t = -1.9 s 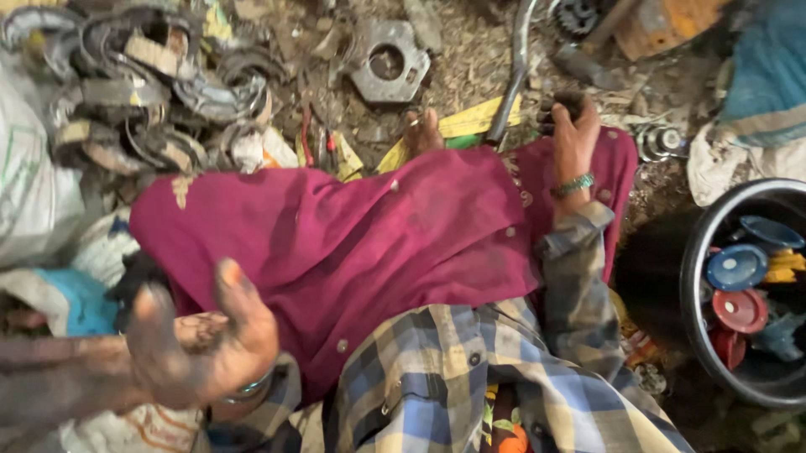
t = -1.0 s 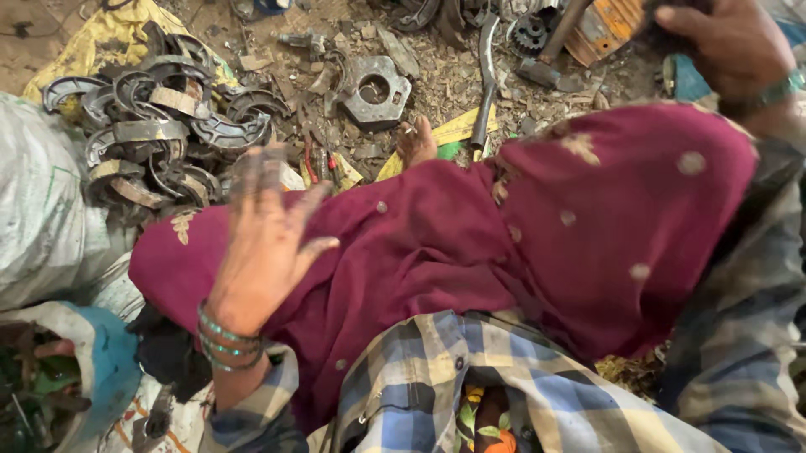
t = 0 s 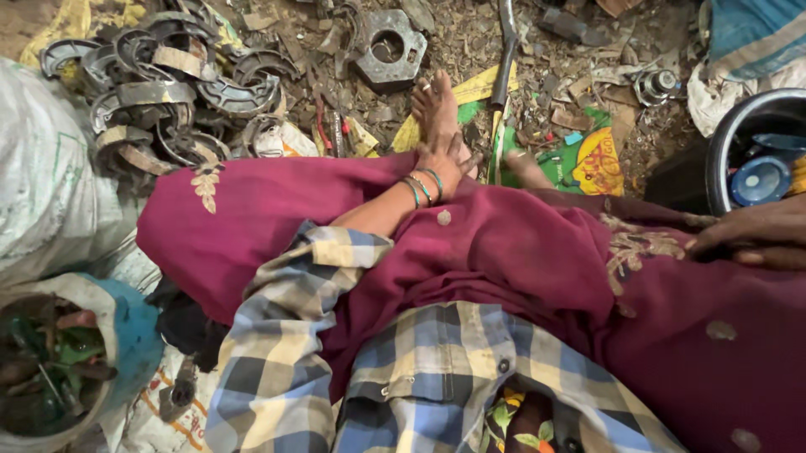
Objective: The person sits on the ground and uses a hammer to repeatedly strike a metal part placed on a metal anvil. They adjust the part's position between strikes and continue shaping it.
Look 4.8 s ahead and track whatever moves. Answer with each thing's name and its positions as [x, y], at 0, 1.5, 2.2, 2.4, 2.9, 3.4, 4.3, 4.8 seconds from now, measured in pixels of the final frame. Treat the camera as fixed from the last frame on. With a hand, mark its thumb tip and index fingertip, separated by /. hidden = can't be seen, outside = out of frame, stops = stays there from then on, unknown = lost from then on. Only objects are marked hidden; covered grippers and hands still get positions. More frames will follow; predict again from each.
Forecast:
long curved metal blade tool: [508, 48] [508, 48] [520, 63] [528, 64] [550, 25] [443, 87] outside outside
curved brake shoe with brown lining: [350, 33] [350, 33] [363, 40] [361, 42] [407, 54] [408, 57] [412, 59] [413, 62]
small dark round metal part: [710, 249] [545, 179] hidden hidden hidden hidden hidden hidden
left hand: [459, 190]/[480, 151] [435, 206]/[424, 193] [398, 101]/[360, 60] [387, 96]/[362, 67] [419, 113]/[406, 84] [416, 118]/[403, 88] [422, 123]/[411, 95] [423, 126]/[413, 99]
right hand: [739, 253]/[699, 244] [560, 183]/[529, 171] [510, 127]/[538, 100] [527, 117]/[540, 105] [528, 123]/[533, 132] [491, 156]/[500, 146] [550, 80]/[551, 76] [537, 78]/[538, 78]

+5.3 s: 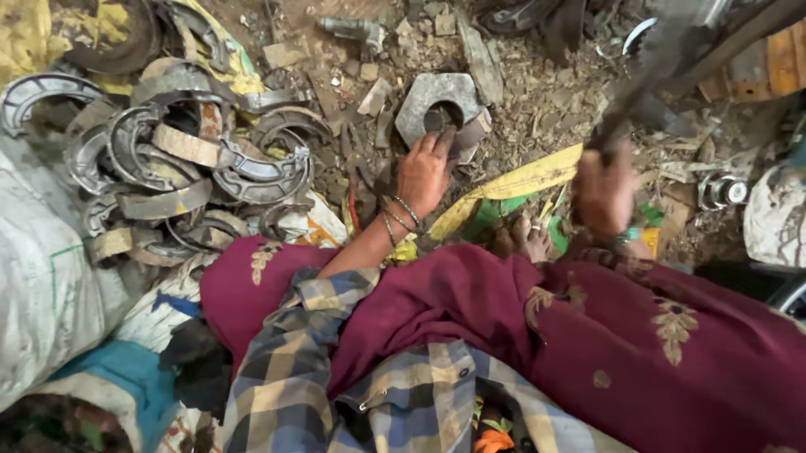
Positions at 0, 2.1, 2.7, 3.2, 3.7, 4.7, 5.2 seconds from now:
long curved metal blade tool: [655, 69] [500, 108] [500, 105] [494, 116] [718, 181] [785, 138] [728, 78]
right hand: [591, 159]/[593, 153] [525, 186]/[533, 185] [519, 181]/[532, 176] [522, 175]/[535, 166] [580, 150]/[573, 137] [696, 129]/[689, 110] [641, 126]/[634, 129]

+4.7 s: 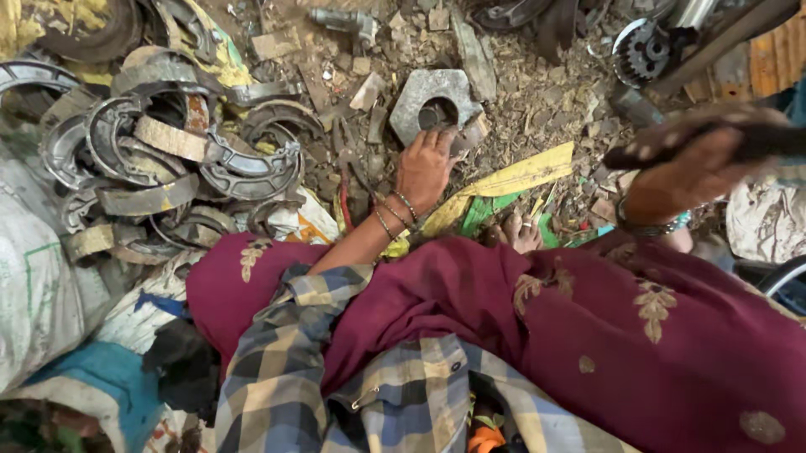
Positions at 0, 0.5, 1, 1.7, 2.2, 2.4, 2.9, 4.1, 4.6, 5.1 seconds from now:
long curved metal blade tool: [768, 138] [714, 78] [588, 70] [751, 136] [708, 75] [727, 176] [767, 151] [729, 182] [691, 122] [493, 105]
right hand: [682, 129]/[676, 109] [629, 124]/[621, 127] [554, 151]/[564, 146] [682, 152]/[645, 146] [634, 121]/[625, 118] [597, 143]/[600, 125] [699, 147]/[656, 143] [589, 148]/[580, 144] [554, 175]/[550, 175] [519, 191]/[531, 184]

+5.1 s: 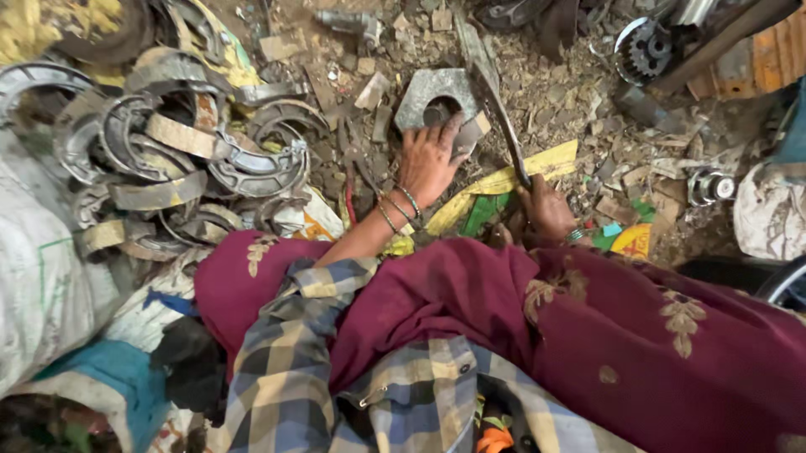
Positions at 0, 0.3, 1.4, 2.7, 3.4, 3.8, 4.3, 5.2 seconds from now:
long curved metal blade tool: [496, 107] [493, 106] [484, 115] [477, 114] [497, 109] [521, 110] [544, 100] [733, 192]
curved brake shoe with brown lining: [469, 133] [461, 132] [443, 121] [454, 123] [469, 129] [472, 132] [474, 135] [478, 134]
left hand: [465, 155]/[459, 115] [460, 149]/[455, 115] [452, 130]/[442, 109] [445, 131]/[449, 126] [467, 140]/[450, 135] [468, 146]/[452, 145] [473, 151]/[458, 150] [476, 146]/[467, 146]
right hand: [523, 192]/[535, 186] [518, 189]/[528, 183] [508, 192]/[518, 189] [503, 196]/[516, 186] [518, 195]/[526, 188] [538, 189]/[550, 187] [541, 194]/[552, 187] [594, 176]/[588, 162]

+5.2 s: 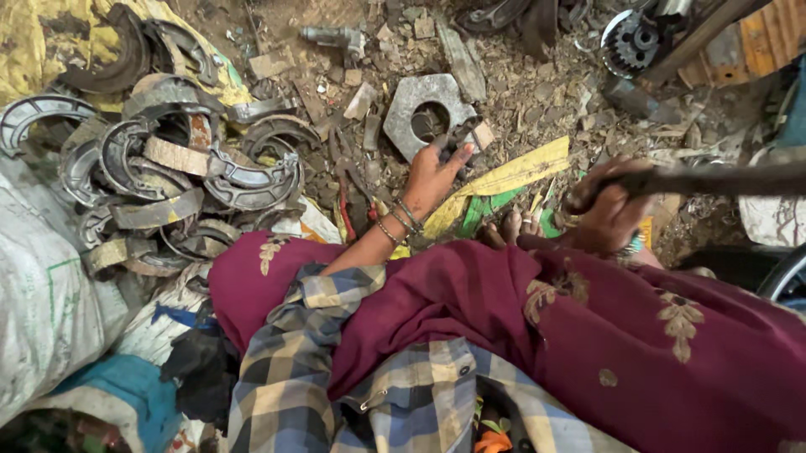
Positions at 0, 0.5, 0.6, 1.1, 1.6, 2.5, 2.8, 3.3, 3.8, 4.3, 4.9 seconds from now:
long curved metal blade tool: [730, 180] [737, 182] [545, 83] [597, 95] [682, 138] [719, 126] [508, 110] [510, 114] [496, 112] [491, 104] [491, 113]
curved brake shoe with brown lining: [472, 136] [473, 136] [473, 135] [473, 135] [473, 136] [467, 133] [467, 137] [470, 135] [466, 137] [462, 132] [447, 123]
left hand: [470, 148]/[462, 148] [469, 149]/[461, 148] [474, 145]/[464, 148] [472, 145]/[463, 144] [468, 144]/[461, 147] [457, 142]/[457, 149] [463, 144]/[460, 152] [465, 143]/[462, 147] [461, 143]/[459, 151] [452, 137]/[454, 138] [433, 128]/[445, 139]
right hand: [588, 171]/[582, 158] [630, 179]/[613, 167] [530, 176]/[532, 177] [555, 174]/[556, 177] [556, 167]/[554, 179] [626, 175]/[621, 158] [526, 185]/[536, 180] [526, 184]/[534, 184] [519, 185]/[528, 180] [521, 187]/[532, 181] [513, 197]/[526, 191]

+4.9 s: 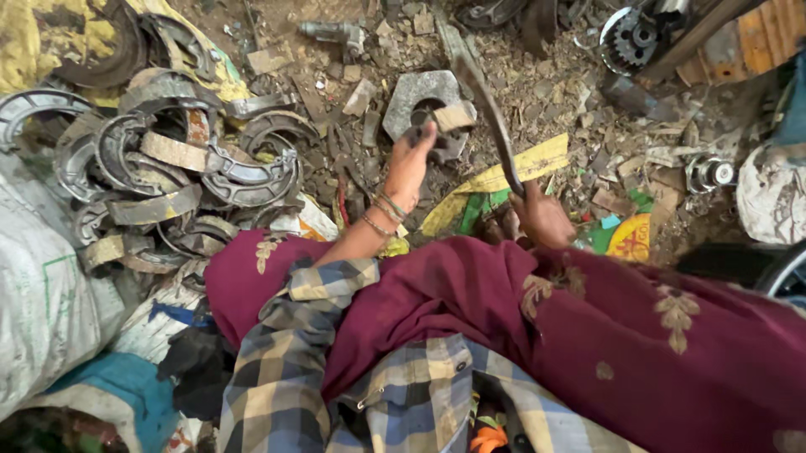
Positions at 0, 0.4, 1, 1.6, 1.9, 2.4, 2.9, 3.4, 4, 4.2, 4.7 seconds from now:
long curved metal blade tool: [490, 111] [486, 140] [508, 141] [511, 139] [510, 139] [511, 138] [563, 99] [531, 116] [498, 126] [670, 132] [698, 123]
curved brake shoe with brown lining: [446, 121] [462, 165] [461, 165] [462, 161] [456, 140] [458, 135] [456, 133] [459, 135] [455, 134] [455, 134] [463, 138]
left hand: [432, 126]/[443, 137] [470, 170]/[449, 146] [449, 175]/[474, 149] [466, 165]/[454, 154] [452, 142]/[448, 133] [452, 141]/[457, 130] [460, 145]/[456, 159] [458, 147]/[445, 160] [456, 142]/[436, 159] [455, 146]/[445, 154] [462, 152]/[439, 159]
right hand: [511, 195]/[524, 189] [505, 214]/[513, 202] [509, 207]/[506, 210] [514, 201]/[510, 212] [514, 201]/[509, 211] [516, 202]/[511, 211] [545, 195]/[551, 188] [535, 203]/[550, 181] [528, 203]/[534, 188] [568, 194]/[569, 184] [577, 182]/[584, 169]

